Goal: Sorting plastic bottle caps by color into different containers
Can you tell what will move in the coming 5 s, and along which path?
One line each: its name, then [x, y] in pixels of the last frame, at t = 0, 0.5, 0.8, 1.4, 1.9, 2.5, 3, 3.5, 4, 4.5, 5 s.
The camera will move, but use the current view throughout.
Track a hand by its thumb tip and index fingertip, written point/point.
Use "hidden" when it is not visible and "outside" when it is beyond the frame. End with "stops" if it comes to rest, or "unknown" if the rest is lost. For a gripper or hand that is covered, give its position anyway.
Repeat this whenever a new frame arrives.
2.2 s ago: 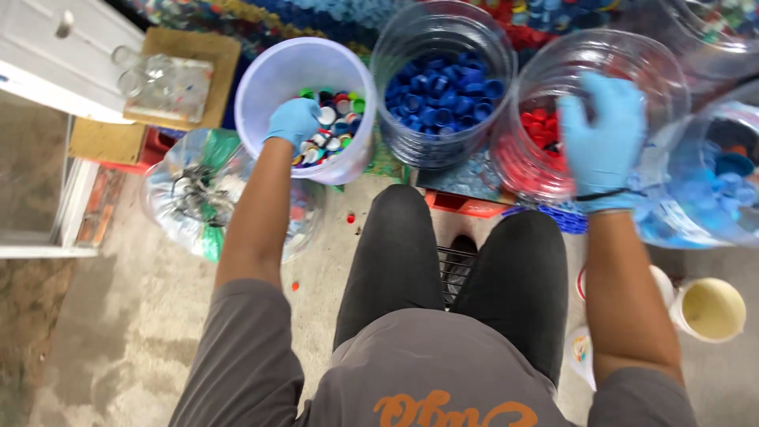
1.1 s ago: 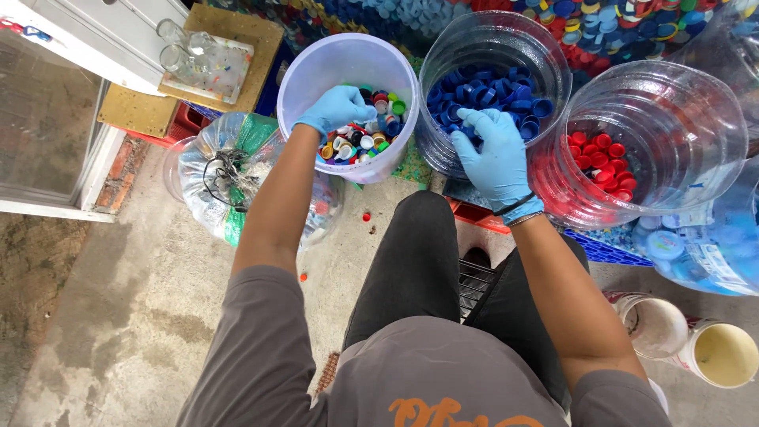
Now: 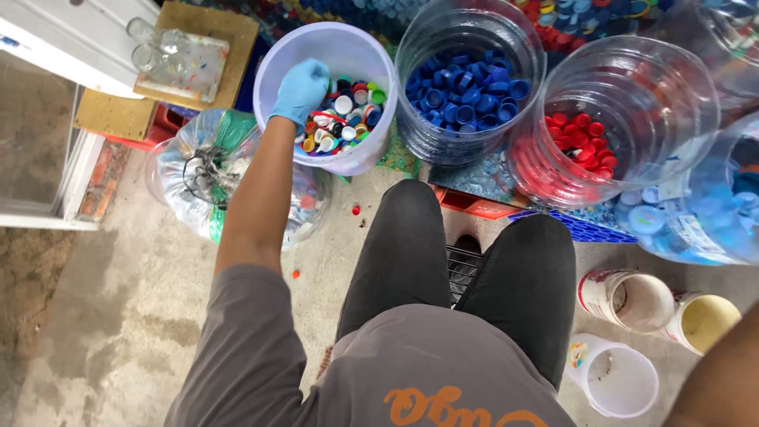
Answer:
left hand: [322, 80]/[327, 76] [324, 118]/[322, 86] [333, 104]/[337, 98] [342, 98]/[337, 90] [373, 90]/[367, 95] [355, 123]/[368, 101] [356, 124]/[384, 111] [363, 130]/[366, 122] [364, 127]/[373, 112] [337, 102]/[338, 80] [392, 79]/[396, 55]

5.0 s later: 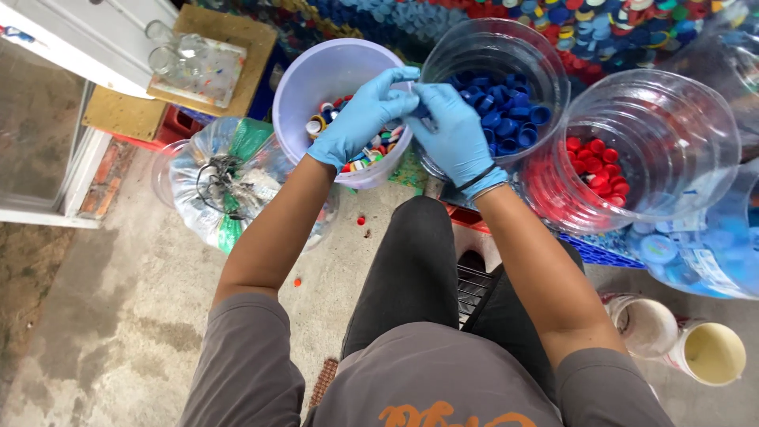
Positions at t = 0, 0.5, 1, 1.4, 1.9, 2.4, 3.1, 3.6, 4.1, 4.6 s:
left hand: [417, 100]/[421, 76] [332, 91]/[335, 85] [332, 112]/[332, 106] [332, 108]/[337, 103] [338, 116]/[344, 115] [343, 120]/[345, 114] [482, 111]/[495, 88] [339, 55]/[339, 51] [348, 105]/[351, 99] [357, 111]/[350, 98]
right hand: [406, 113]/[411, 86] [511, 93]/[537, 57] [501, 158]/[505, 134] [480, 165]/[485, 142] [481, 169]/[484, 146] [481, 169]/[484, 146] [502, 85]/[482, 78] [545, 70]/[529, 83] [554, 96]/[546, 79] [544, 119]/[534, 101]

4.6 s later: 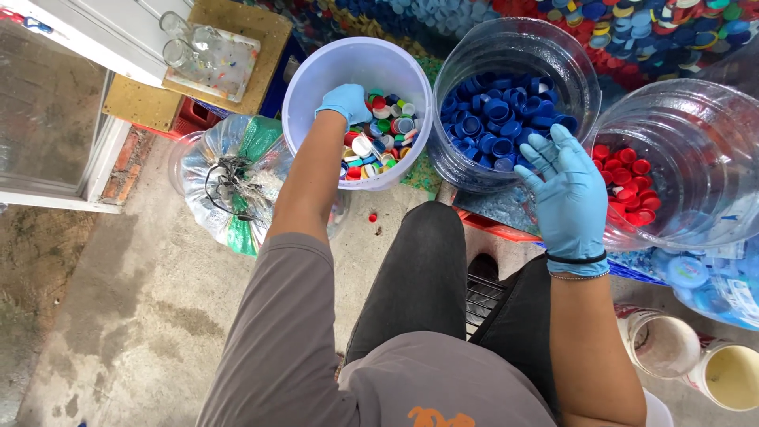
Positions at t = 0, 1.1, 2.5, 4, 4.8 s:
left hand: [369, 117]/[363, 102] [406, 111]/[419, 78] [376, 122]/[388, 107] [410, 134]/[414, 137] [403, 123]/[408, 113]
right hand: [567, 147]/[558, 125] [486, 171]/[502, 138] outside [577, 231]/[591, 210] [546, 225]/[558, 208]

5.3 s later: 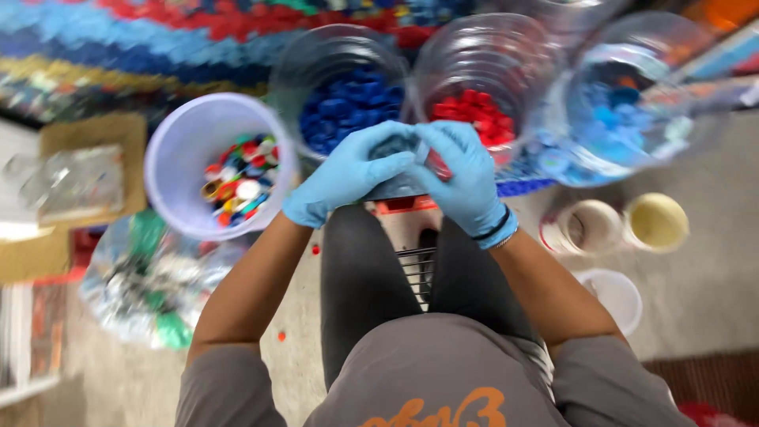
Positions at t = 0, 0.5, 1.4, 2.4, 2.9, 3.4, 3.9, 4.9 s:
pale translucent blue bottle cap: [421, 151] [658, 85] hidden hidden hidden hidden hidden hidden
left hand: [417, 160]/[424, 136] [315, 125]/[316, 110] [294, 171]/[298, 166] [329, 181]/[328, 150] [255, 174]/[255, 165] [270, 181]/[267, 179] [224, 167]/[230, 141] [268, 204]/[266, 184]
right hand: [406, 163]/[416, 126] [638, 99]/[656, 77] [507, 152]/[511, 129] [335, 164]/[328, 153] [357, 114]/[360, 76] [380, 164]/[376, 143] [326, 187]/[319, 164] [360, 124]/[355, 105]

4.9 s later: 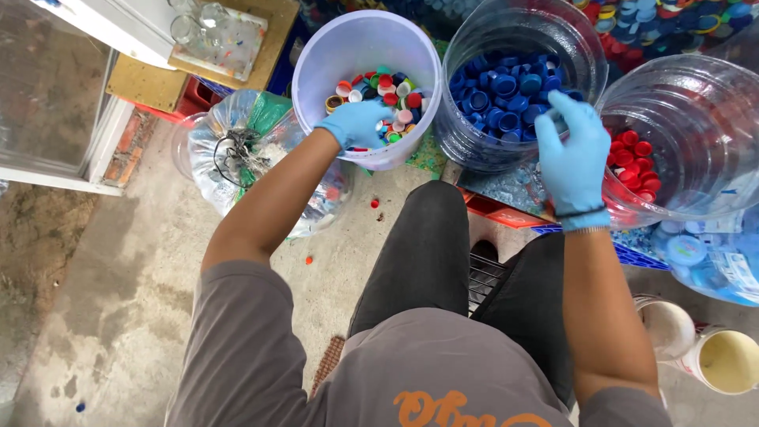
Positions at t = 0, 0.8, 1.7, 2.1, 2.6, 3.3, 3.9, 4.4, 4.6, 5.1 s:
light blue bottle cap: hidden hidden hidden [352, 93] [462, 114] outside hidden hidden hidden hidden
left hand: [386, 144]/[393, 125] [423, 111]/[409, 85] [387, 103]/[382, 101] [353, 111]/[359, 103] [450, 128]/[475, 104] [514, 139]/[534, 92] [373, 93]/[376, 87] [382, 99]/[372, 78] [381, 118]/[379, 84] [388, 105]/[385, 98]
right hand: [539, 116]/[548, 94] [532, 202]/[535, 181] [536, 207]/[539, 189] [508, 206]/[510, 185] [472, 131]/[464, 110] outside outside [685, 218]/[701, 194] [654, 216]/[666, 192] [642, 215]/[647, 193]

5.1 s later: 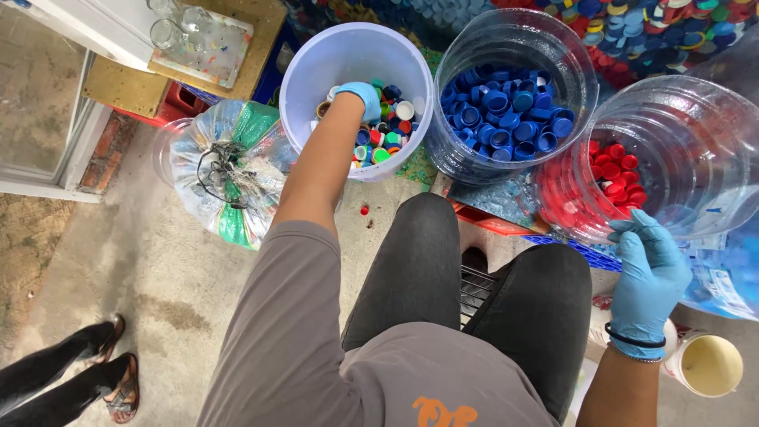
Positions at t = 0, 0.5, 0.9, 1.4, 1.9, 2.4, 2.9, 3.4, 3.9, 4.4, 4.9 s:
large teal plastic cap: hidden hidden hidden hidden [415, 89] [548, 167] outside outside hidden hidden hidden
left hand: [378, 117]/[375, 109] [386, 125]/[376, 115] [381, 131]/[366, 120] [375, 108]/[380, 79] [433, 108]/[440, 46] [557, 191]/[619, 136] [545, 138]/[567, 74] [379, 113]/[380, 113] [358, 113]/[364, 115] [373, 124]/[362, 119] [378, 127]/[366, 119]
right hand: [629, 233]/[634, 211] [633, 241]/[638, 219] [635, 240]/[639, 219] [624, 236]/[627, 218] [499, 194]/[509, 161] [583, 156]/[566, 131] outside outside [723, 256]/[728, 224] [660, 251]/[654, 223] [633, 251]/[628, 224]

